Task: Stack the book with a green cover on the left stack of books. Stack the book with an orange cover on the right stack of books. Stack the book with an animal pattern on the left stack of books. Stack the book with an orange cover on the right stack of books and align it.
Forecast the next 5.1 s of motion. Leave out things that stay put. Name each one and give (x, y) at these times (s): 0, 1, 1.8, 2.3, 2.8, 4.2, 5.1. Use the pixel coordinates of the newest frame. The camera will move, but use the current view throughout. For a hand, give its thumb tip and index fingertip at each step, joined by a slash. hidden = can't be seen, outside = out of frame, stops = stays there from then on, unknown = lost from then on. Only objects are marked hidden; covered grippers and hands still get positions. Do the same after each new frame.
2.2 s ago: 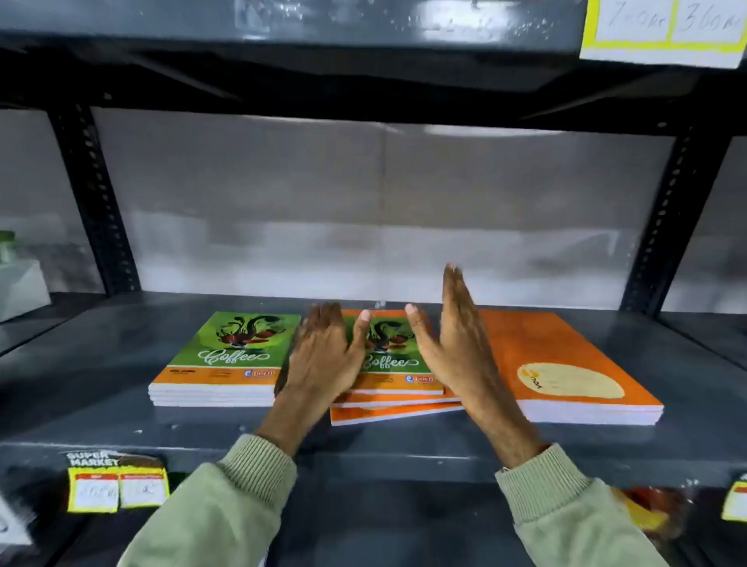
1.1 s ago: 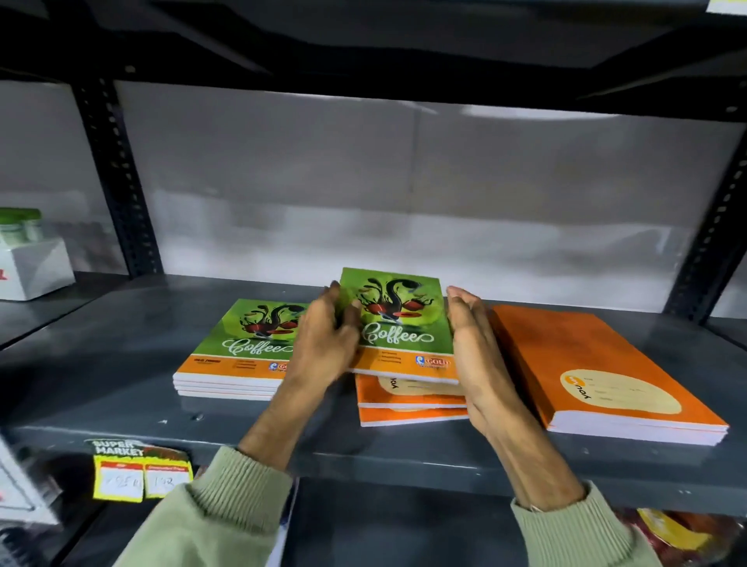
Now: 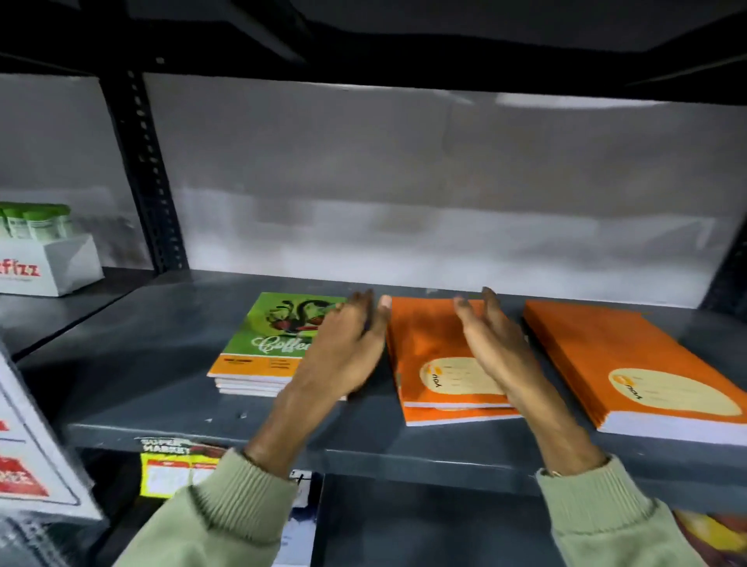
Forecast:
orange notebook: (446, 351) (635, 320) (638, 353) stops
notebook with snowboarding animal cover: hidden (558, 358) (558, 358) (461, 349) (432, 315) (279, 324) (279, 324)
orange notebook: (455, 414) (455, 414) (455, 414) (455, 414) (455, 414) (459, 357) (675, 343)
left hand: (386, 298)/(381, 311) (546, 319)/(601, 301) (505, 299)/(489, 295) (412, 350)/(411, 358) (389, 303)/(391, 307) (427, 354)/(428, 326) (602, 330)/(596, 293)
right hand: (459, 296)/(481, 290) (668, 324)/(657, 299) (640, 298)/(626, 275) (474, 339)/(485, 328) (481, 298)/(476, 287) (488, 348)/(505, 336) (729, 349)/(704, 306)

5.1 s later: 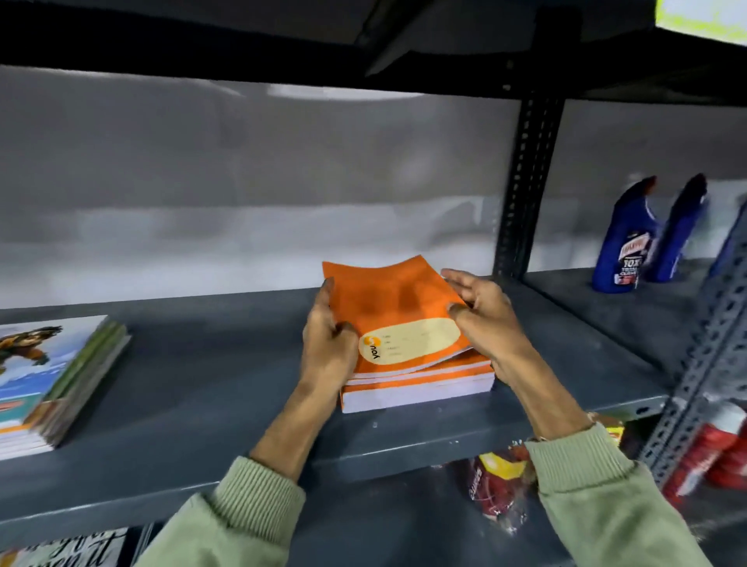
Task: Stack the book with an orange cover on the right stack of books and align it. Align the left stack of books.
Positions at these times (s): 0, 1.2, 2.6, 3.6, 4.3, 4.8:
stack of green notebooks: (53, 415) (53, 415) (53, 415) (53, 415) (53, 415) (45, 436)
stack of orange notebooks: (417, 389) (412, 391) (414, 389) (419, 362) stops
left hand: (351, 312)/(345, 276) (367, 386)/(350, 356) (358, 365)/(355, 383) (276, 269)/(297, 272) outside outside
right hand: (456, 310)/(437, 275) (475, 376)/(469, 346) (485, 351)/(474, 335) (425, 244)/(435, 241) (44, 327)/(99, 299) (74, 343)/(43, 370)

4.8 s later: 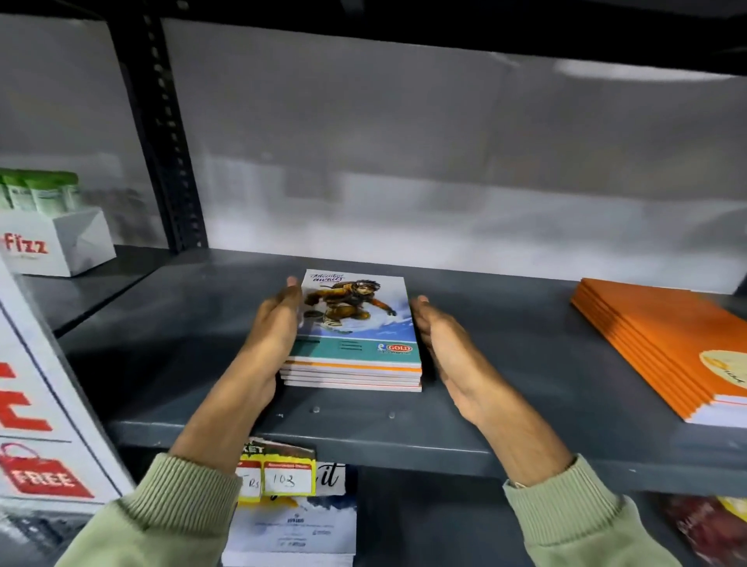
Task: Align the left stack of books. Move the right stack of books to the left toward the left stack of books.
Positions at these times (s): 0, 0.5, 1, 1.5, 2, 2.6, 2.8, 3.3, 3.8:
notebook with snowboarding animal cover: (354, 316) (354, 315) (353, 313) (355, 313) (354, 313) (438, 317) (471, 319) stops
orange notebook: (677, 333) (677, 333) (677, 333) (677, 333) (677, 333) (677, 333) (677, 333) (677, 333) (635, 335)
stack of green notebooks: (353, 373) (351, 374) (351, 374) (352, 373) (352, 373) (439, 375) (474, 378) stops
stack of orange notebooks: (659, 368) (659, 368) (659, 368) (659, 368) (659, 368) (659, 368) (659, 368) (659, 368) (624, 400)
left hand: (294, 276)/(317, 294) (307, 338)/(314, 314) (306, 365)/(305, 333) (303, 351)/(305, 333) (282, 267)/(318, 289) (379, 280)/(406, 300) (415, 283)/(435, 301) (658, 307)/(666, 319) (632, 324)/(608, 324)
right hand: (416, 300)/(383, 319) (395, 349)/(395, 312) (387, 366)/(388, 330) (396, 351)/(393, 327) (413, 285)/(384, 302) (487, 297)/(460, 314) (522, 294)/(489, 316) outside (744, 340)/(719, 359)

